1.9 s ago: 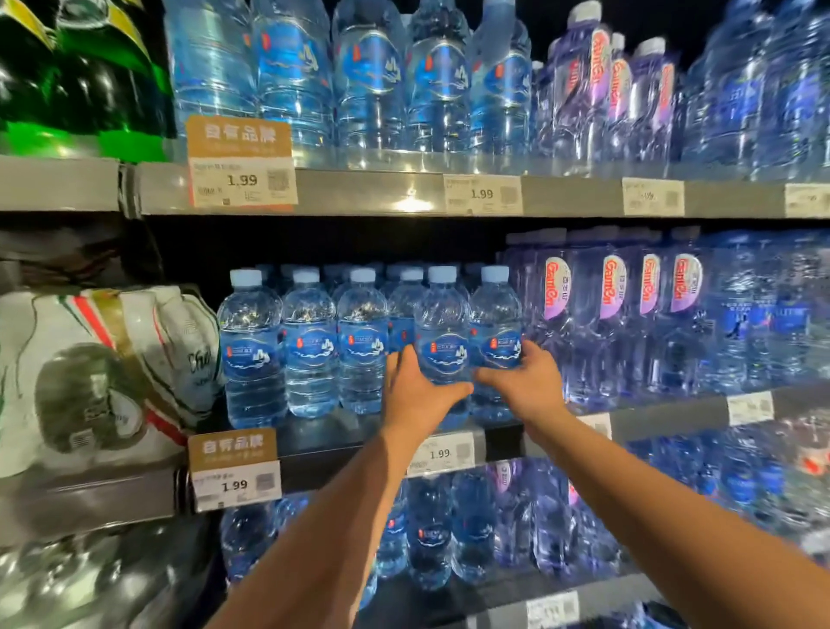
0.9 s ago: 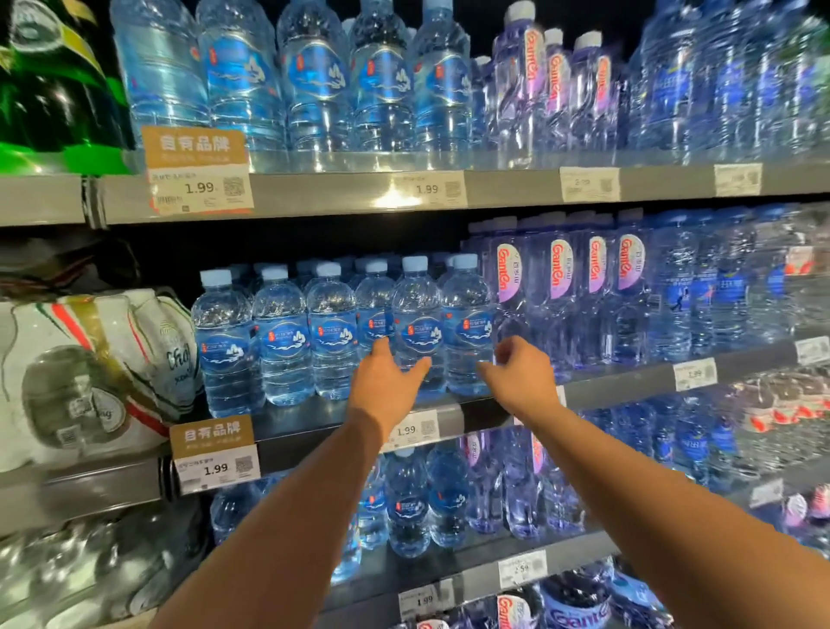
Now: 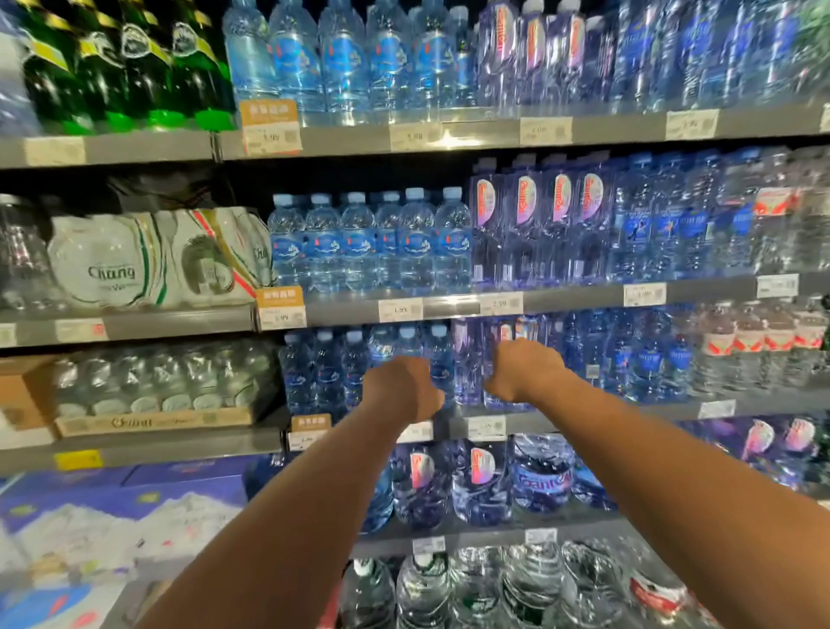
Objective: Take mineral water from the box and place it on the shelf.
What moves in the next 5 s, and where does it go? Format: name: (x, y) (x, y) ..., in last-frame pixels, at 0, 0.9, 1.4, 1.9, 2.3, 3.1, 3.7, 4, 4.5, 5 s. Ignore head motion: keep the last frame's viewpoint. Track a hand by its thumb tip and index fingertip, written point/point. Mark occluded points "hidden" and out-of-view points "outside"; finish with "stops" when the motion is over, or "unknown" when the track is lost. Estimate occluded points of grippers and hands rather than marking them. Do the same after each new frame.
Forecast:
left hand: (434, 386)/(418, 381) (585, 544)/(557, 525) (665, 620)/(645, 615) outside outside outside outside outside outside outside
right hand: (491, 377)/(507, 377) (621, 547)/(622, 527) (699, 620)/(685, 600) outside outside outside outside outside outside outside

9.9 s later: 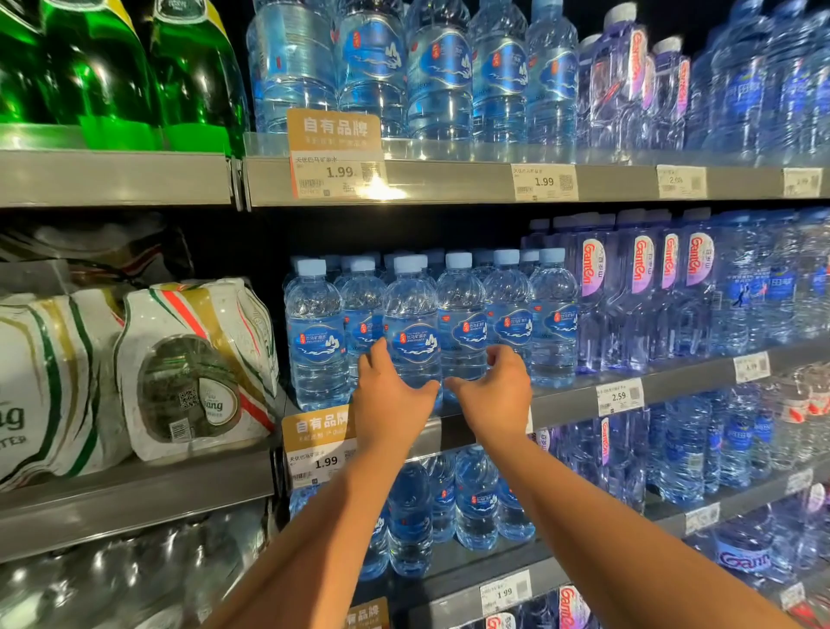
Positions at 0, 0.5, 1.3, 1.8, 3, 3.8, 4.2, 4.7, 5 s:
small water bottle with blue cap and label: (414, 335) (414, 334) (434, 337) stops
left hand: (436, 377)/(384, 337) (437, 376)/(382, 334) (559, 522)/(499, 498) outside/(661, 615) outside outside outside outside outside
right hand: (448, 374)/(487, 349) (453, 376)/(485, 354) (605, 489)/(603, 467) (773, 599)/(767, 572) outside outside outside outside outside

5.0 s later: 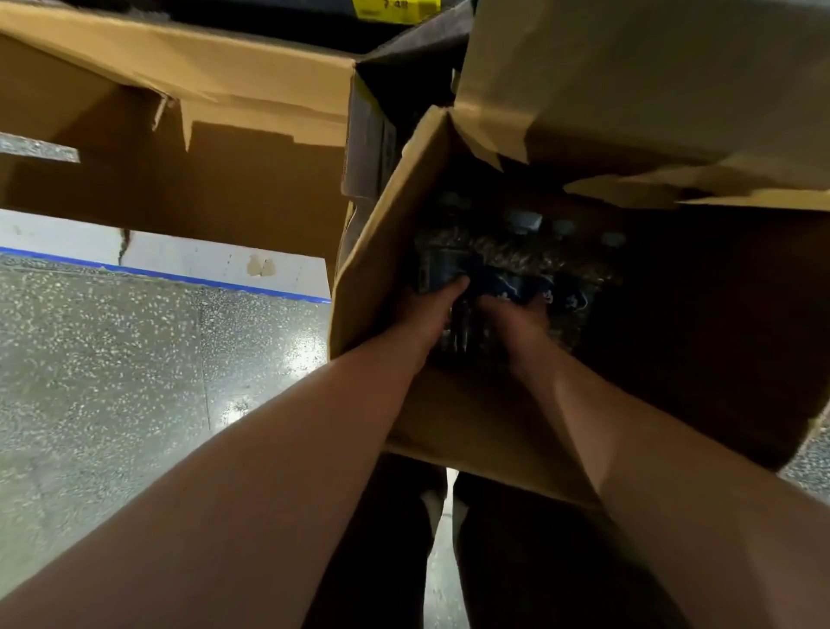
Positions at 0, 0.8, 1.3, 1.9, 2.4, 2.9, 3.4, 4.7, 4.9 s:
small water bottle with blue cap and label: (444, 270) (560, 333) hidden hidden hidden hidden hidden hidden hidden
small water bottle with blue cap and label: (511, 287) (695, 359) hidden hidden hidden hidden hidden hidden hidden
left hand: (469, 277)/(425, 284) (650, 335)/(556, 320) unknown
right hand: (475, 302)/(520, 291) (653, 407)/(603, 316) unknown

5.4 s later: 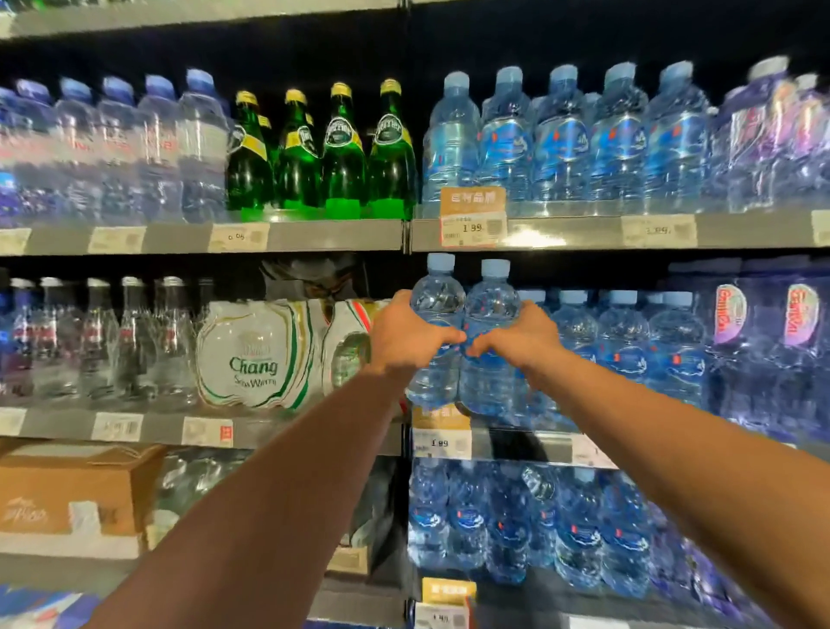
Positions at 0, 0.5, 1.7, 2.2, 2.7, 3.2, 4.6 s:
small water bottle with blue cap and label: (436, 332) (431, 329) (428, 343) (429, 342) (433, 343) (433, 349) (432, 350)
small water bottle with blue cap and label: (492, 337) (479, 331) (473, 347) (473, 347) (473, 353) (475, 351) (478, 358)
left hand: (468, 333)/(434, 309) (465, 331)/(425, 314) (452, 339)/(410, 316) (453, 342)/(410, 312) (457, 341)/(416, 312) (458, 349)/(415, 313) (458, 386)/(447, 362)
right hand: (456, 352)/(500, 321) (448, 343)/(487, 321) (449, 355)/(490, 334) (449, 354)/(497, 332) (453, 360)/(502, 329) (456, 357)/(500, 338) (509, 397)/(529, 398)

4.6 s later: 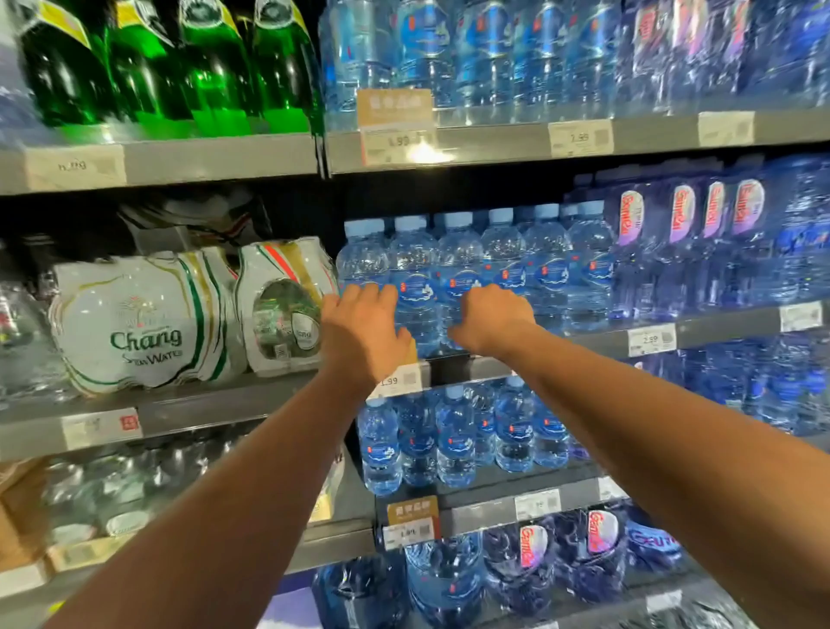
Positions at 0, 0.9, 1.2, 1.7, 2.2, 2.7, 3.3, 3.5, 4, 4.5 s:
left hand: (402, 320)/(385, 298) (633, 486)/(598, 463) (743, 565)/(702, 542) outside outside outside outside outside outside outside
right hand: (453, 323)/(471, 320) (679, 484)/(678, 462) (800, 571)/(797, 538) outside outside outside outside outside outside outside

